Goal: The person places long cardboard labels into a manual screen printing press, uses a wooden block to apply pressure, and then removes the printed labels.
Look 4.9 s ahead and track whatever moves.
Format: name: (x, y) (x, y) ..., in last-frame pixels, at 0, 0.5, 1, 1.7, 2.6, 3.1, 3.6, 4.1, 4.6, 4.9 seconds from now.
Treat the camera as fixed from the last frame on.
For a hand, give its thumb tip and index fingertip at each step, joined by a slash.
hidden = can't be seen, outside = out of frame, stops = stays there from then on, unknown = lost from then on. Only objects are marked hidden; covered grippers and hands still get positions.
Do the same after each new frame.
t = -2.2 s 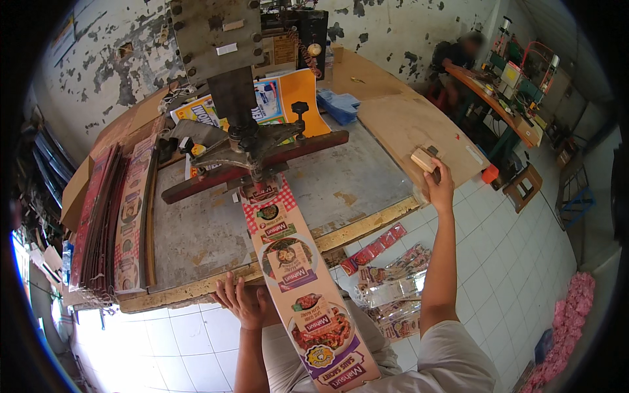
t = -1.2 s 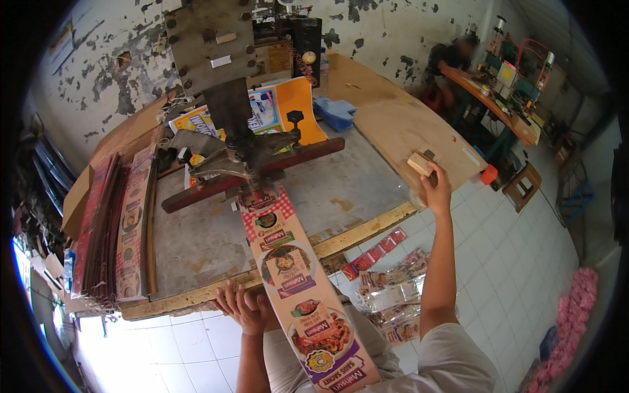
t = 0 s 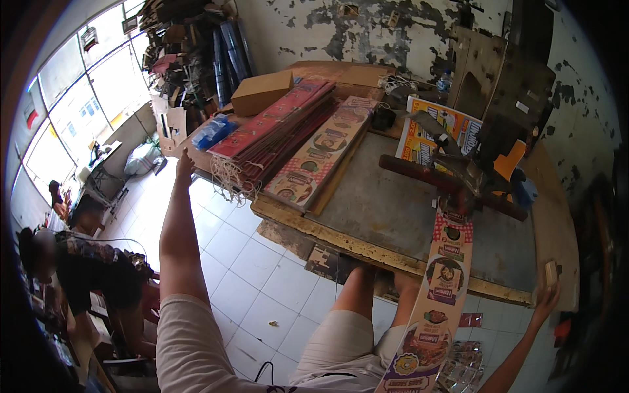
bundle of blue plastic sleeves: (212, 133) (208, 136) (216, 133) (219, 124) (299, 98) (500, 285) (546, 207) (533, 185) (531, 178) (535, 183)
left hand: (181, 143)/(185, 151) (195, 129)/(198, 135) (198, 127)/(197, 133) (209, 123)/(210, 128) (238, 114)/(254, 112) (449, 299)/(446, 249) (375, 261)/(371, 233) (376, 264)/(370, 237) (373, 264)/(369, 239) (382, 262)/(379, 236)
right hand: (548, 287)/(557, 282) (551, 297)/(557, 293) (553, 299)/(563, 295) (547, 298)/(554, 297) (494, 307)/(498, 258) (511, 295)/(507, 283) (552, 205)/(549, 206) (535, 183)/(543, 182) (534, 178)/(541, 177) (556, 193)/(557, 191)

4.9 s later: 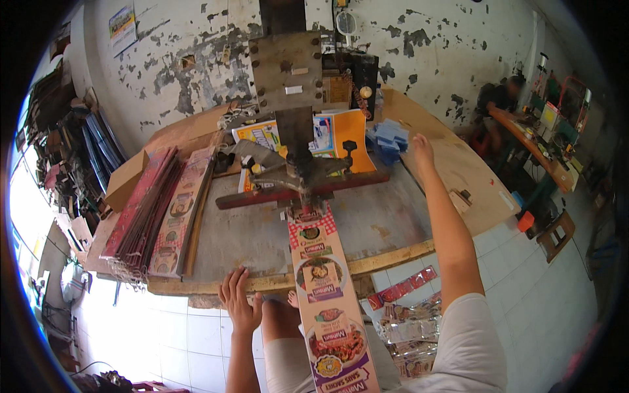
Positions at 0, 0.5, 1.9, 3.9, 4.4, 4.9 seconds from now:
long Mahsuri cardboard label: (325, 298) (325, 298) (319, 275) (317, 279) (322, 286) (322, 286)
wooden block: (460, 199) (460, 199) (460, 199) (460, 199) (448, 199) (320, 274)
left hand: (260, 291)/(245, 271) (258, 295)/(245, 276) (298, 276)/(290, 249) (294, 277)/(285, 249) (283, 299)/(270, 282) (283, 302)/(270, 284)
right hand: (413, 135)/(416, 132) (369, 320)/(365, 302) (340, 256)/(338, 238) (349, 249)/(349, 232) (450, 205)/(451, 194) (329, 305)/(320, 286)

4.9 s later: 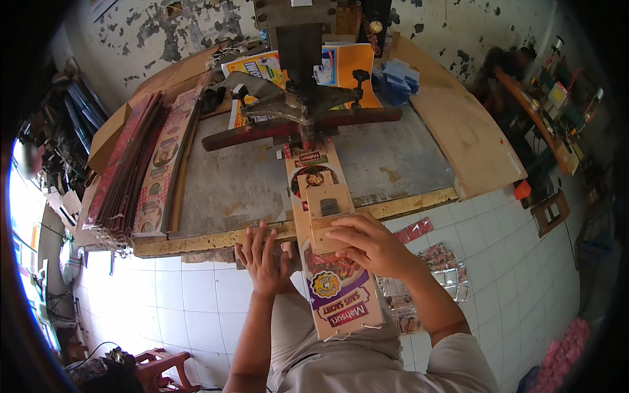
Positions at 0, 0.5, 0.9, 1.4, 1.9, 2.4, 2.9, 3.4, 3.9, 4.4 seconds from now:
clear plastic sheet: hidden (428, 178) (431, 179) (350, 225) (331, 192) (334, 202) (329, 211) (329, 213) stops
left hand: (285, 252)/(271, 231) (282, 252)/(270, 233) (283, 252)/(270, 233) (330, 234)/(314, 187) (295, 175)/(290, 146) (291, 198)/(286, 168) (311, 233)/(310, 218) (312, 235)/(309, 228) (310, 235)/(308, 229) (297, 237)/(291, 225)
right hand: (339, 257)/(330, 234) (401, 172)/(407, 163) (410, 162)/(412, 160) (406, 172)/(394, 177) (371, 178)/(370, 180) (375, 199)/(379, 187) (350, 226)/(344, 207) (350, 227)/(347, 211) (350, 228)/(345, 213) (351, 260)/(346, 230)

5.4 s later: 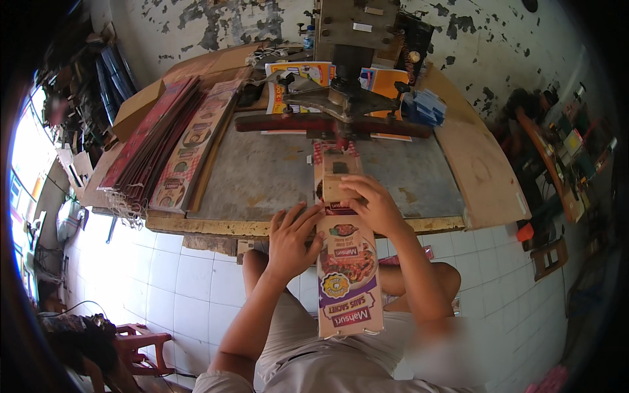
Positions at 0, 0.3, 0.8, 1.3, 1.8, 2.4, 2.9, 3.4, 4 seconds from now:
wooden block: (341, 180) (338, 173) (339, 173) (339, 173) (337, 173) (334, 175) (335, 174) (340, 174) (417, 204)
left hand: (319, 235)/(320, 214) (316, 236)/(320, 215) (318, 240)/(319, 218) (317, 241)/(319, 220) (314, 240)/(316, 219) (313, 238)/(315, 218) (311, 240)/(315, 218) (316, 238)/(320, 216) (304, 259)/(301, 234)
right hand: (344, 203)/(342, 185) (340, 191)/(339, 173) (345, 193)/(345, 179) (345, 191)/(349, 175) (342, 194)/(361, 185) (336, 196)/(355, 172) (337, 196)/(357, 170) (343, 191)/(355, 167) (423, 229)/(433, 222)

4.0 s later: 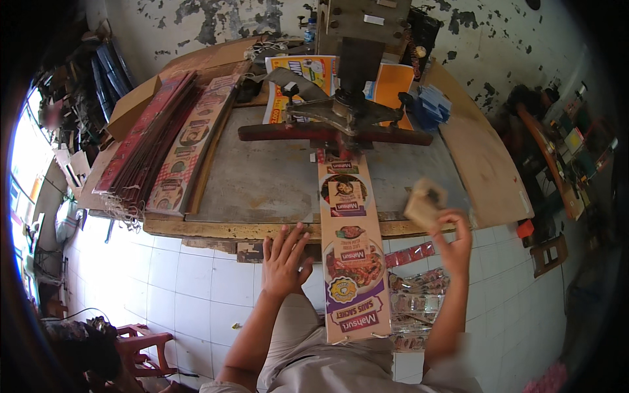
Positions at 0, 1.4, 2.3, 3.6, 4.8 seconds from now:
long Mahsuri cardboard label: (351, 234) (351, 234) (351, 234) (346, 200) (348, 197)
wooden block: (425, 204) (479, 195) stops
left hand: (308, 259)/(306, 234) (311, 253)/(304, 238) (312, 254)/(305, 238) (313, 251)/(307, 230) (321, 213)/(322, 187)
right hand: (430, 230)/(440, 222) (429, 236)/(432, 217) (430, 235)/(434, 216) (375, 238)/(378, 216) (365, 214)/(368, 188)

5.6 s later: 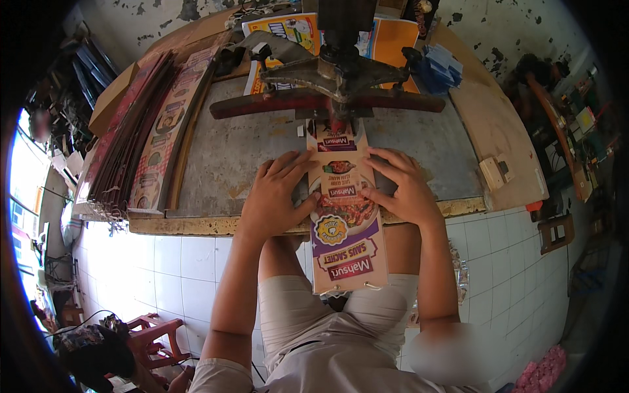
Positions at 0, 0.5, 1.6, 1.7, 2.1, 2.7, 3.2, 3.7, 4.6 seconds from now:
long Mahsuri cardboard label: (340, 182) (342, 182) (342, 177) (342, 177) (335, 176) (322, 186) (325, 181) stops
left hand: (312, 195)/(310, 164) (312, 195)/(312, 163) (314, 190)/(313, 150) (315, 190)/(314, 152) (311, 192)/(308, 161) (294, 199)/(297, 165) (300, 193)/(301, 161) (298, 194)/(301, 162) (303, 191)/(304, 160)

